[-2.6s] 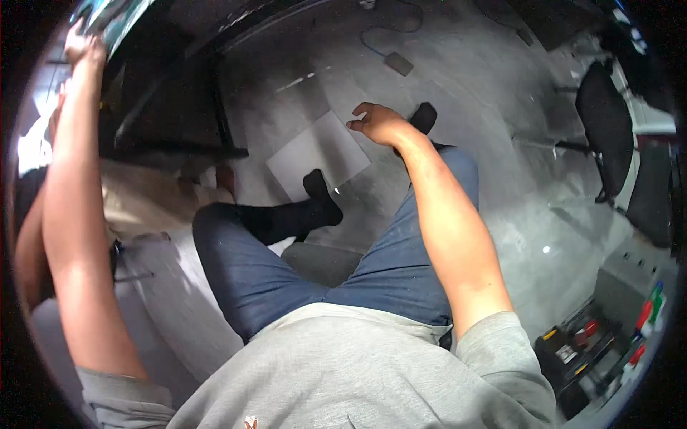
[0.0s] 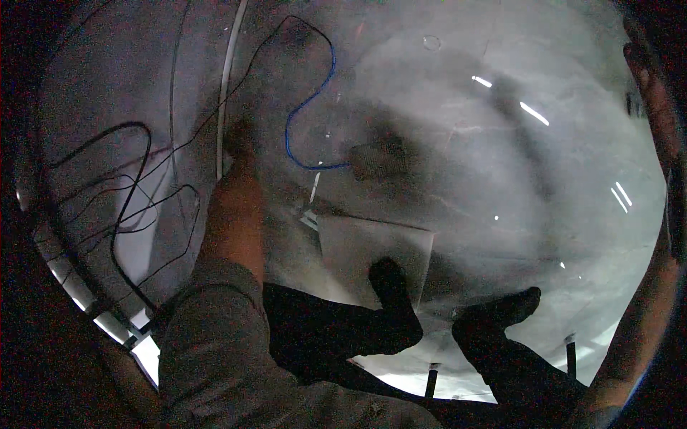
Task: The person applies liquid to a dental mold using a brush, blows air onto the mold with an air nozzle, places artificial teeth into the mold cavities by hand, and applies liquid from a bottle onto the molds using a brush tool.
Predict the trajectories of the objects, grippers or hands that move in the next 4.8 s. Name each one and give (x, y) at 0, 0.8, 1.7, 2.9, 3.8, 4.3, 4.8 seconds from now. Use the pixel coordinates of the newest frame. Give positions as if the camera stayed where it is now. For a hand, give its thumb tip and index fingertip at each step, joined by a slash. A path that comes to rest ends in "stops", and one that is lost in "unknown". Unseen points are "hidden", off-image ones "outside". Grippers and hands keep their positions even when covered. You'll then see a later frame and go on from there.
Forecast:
left hand: (241, 128)/(242, 130) (288, 132)/(282, 132) (451, 317)/(451, 302) unknown

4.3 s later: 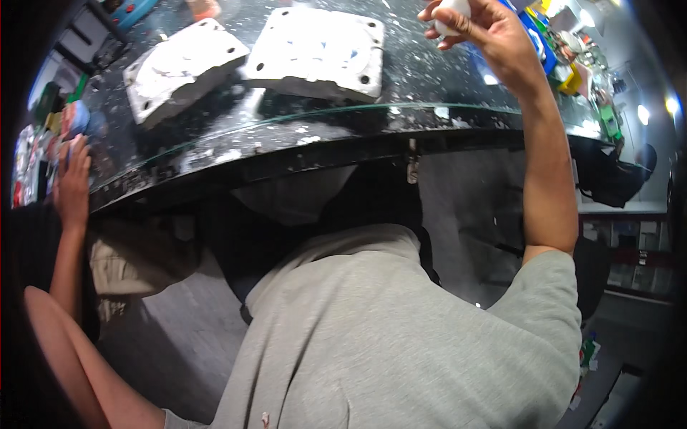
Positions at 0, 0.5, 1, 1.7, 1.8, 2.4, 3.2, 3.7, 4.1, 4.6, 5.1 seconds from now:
small white glue bottle: (451, 15) (438, 84) (436, 87) (432, 85) (431, 84) (435, 84) (448, 11) stops
small artificial tooth: hidden hidden hidden hidden hidden hidden (339, 210) (371, 164) (399, 124) (430, 81) (413, 96)
right hand: (437, 14)/outside (453, 100)/(437, 76) (450, 100)/(436, 83) (458, 88)/(439, 78) (457, 90)/(438, 76) (461, 91)/(443, 74) (456, 26)/(480, 8) (387, 213)/(380, 195) (448, 156)/(447, 134) (438, 85)/(432, 74) (419, 96)/(418, 90)

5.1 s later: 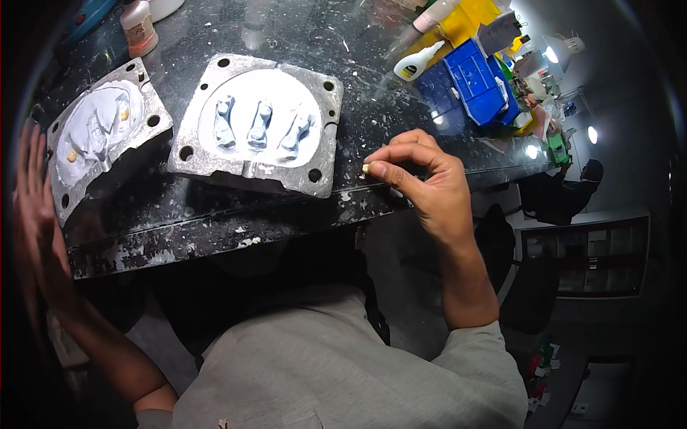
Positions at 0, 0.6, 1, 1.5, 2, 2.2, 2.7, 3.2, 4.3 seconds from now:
metal flask half with white plaster and yellow teeth: (107, 134) (107, 134) (102, 176) (100, 186) (99, 183) (99, 188) (103, 187) (102, 188) (99, 179)
small artificial tooth: (366, 168) (362, 173) (365, 170) (382, 126) (120, 193) (108, 183) (106, 179) (108, 181) (99, 182)
right hand: (372, 170)/(371, 160) (372, 176)/(373, 169) (373, 175)/(374, 166) (384, 130)/(385, 110) (138, 189)/(107, 172) (125, 174)/(100, 164) (124, 170)/(97, 163) (124, 169)/(98, 160) (133, 175)/(106, 167)

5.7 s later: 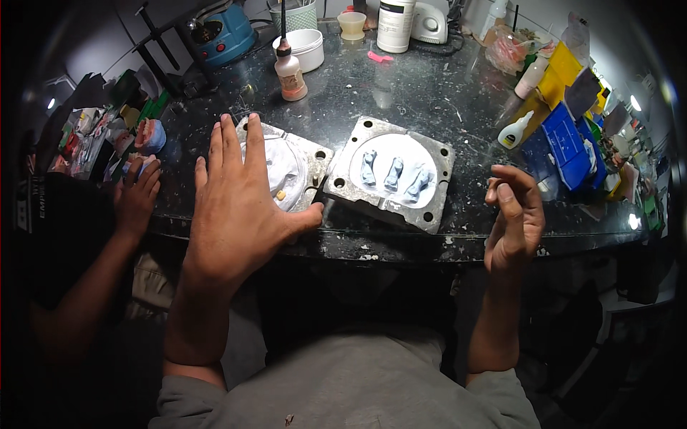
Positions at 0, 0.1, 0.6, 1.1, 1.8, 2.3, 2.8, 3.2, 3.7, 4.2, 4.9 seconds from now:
metal flask half with white plaster and yellow teeth: (282, 169) (283, 170) (210, 146) (203, 120) (225, 116) (213, 118) (223, 122) (225, 122) (235, 84) (239, 98) (262, 94)
left hand: (306, 205)/(243, 115) (303, 209)/(243, 121) (172, 140)/(220, 114) (176, 113)/(230, 69) (204, 117)/(259, 67) (186, 128)/(244, 71) (202, 123)/(268, 76) (184, 139)/(264, 76) (207, 76)/(276, 15) (222, 78)/(272, 29) (244, 76)/(302, 31)
right hand: (504, 189)/(496, 173) (501, 190)/(494, 173) (498, 190)/(491, 173) (497, 187)/(486, 176) (498, 184)/(488, 175) (498, 185)/(486, 177) (497, 189)/(486, 180) (495, 188)/(486, 179) (490, 183)/(479, 177) (486, 182)/(475, 174) (397, 225)/(405, 144)

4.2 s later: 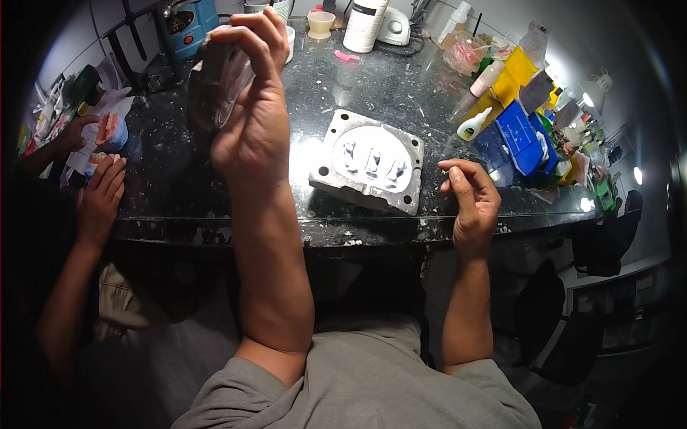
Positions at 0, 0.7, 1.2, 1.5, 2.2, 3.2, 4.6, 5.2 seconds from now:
metal flask half with white plaster and yellow teeth: (220, 86) (243, 83) (262, 81) (268, 87) (275, 79) (275, 86) (213, 33) (205, 91)
left hand: (206, 64)/(260, 18) (232, 62)/(290, 23) (240, 74)/(262, 39) (240, 64)/(266, 28) (233, 70)/(265, 33) (253, 76)/(293, 37) (126, 42)/outside (220, 117)/(181, 37)
right hand: (454, 168)/(443, 162) (372, 213)/(377, 136) (230, 19)/(243, 13) (238, 82)/(244, 77) (220, 83)/(219, 85) (215, 74)/(221, 30) (463, 190)/(464, 150) (440, 189)/(455, 158)

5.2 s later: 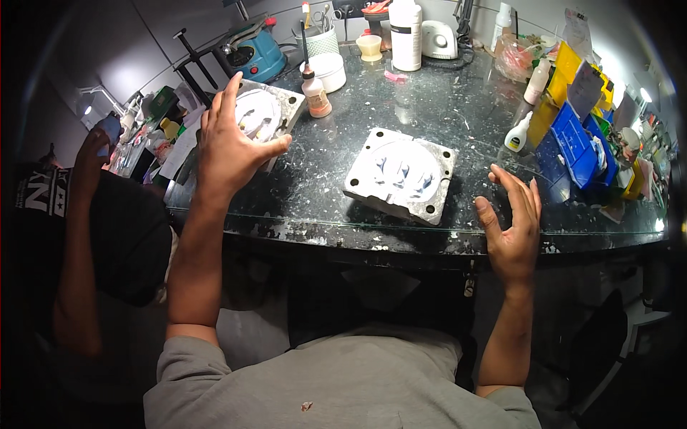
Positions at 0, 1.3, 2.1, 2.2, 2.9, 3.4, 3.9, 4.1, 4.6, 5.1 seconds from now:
metal flask half with white plaster and yellow teeth: (261, 118) (280, 147) (277, 150) (277, 150) (268, 151) (275, 152) (271, 154) (268, 153) (276, 150) (274, 150)
small bottle of pink-orange liquid: (316, 95) (316, 95) (316, 95) (316, 95) (316, 95) (316, 95) (316, 95) (316, 95) (318, 100) (373, 94)
thin black-handled brush: (305, 48) (305, 48) (305, 48) (305, 48) (305, 48) (305, 48) (305, 48) (310, 49) (319, 52) (408, 30)
left hand: (278, 138)/(237, 77) (302, 163)/(250, 120) (242, 148)/(241, 130) (239, 152)/(236, 132) (240, 156)/(251, 141) (240, 158)/(249, 146) (238, 158)/(251, 143) (237, 158)/(253, 142) (238, 155)/(249, 144) (223, 155)/(218, 143)
right hand: (476, 201)/(495, 170) (485, 202)/(494, 175) (490, 198)/(496, 171) (491, 194)/(497, 167) (286, 166)/(275, 156) (277, 135)/(268, 113) (272, 150)/(227, 125) (250, 107)/(247, 97) (303, 109)/(327, 71) (371, 90)/(391, 64)

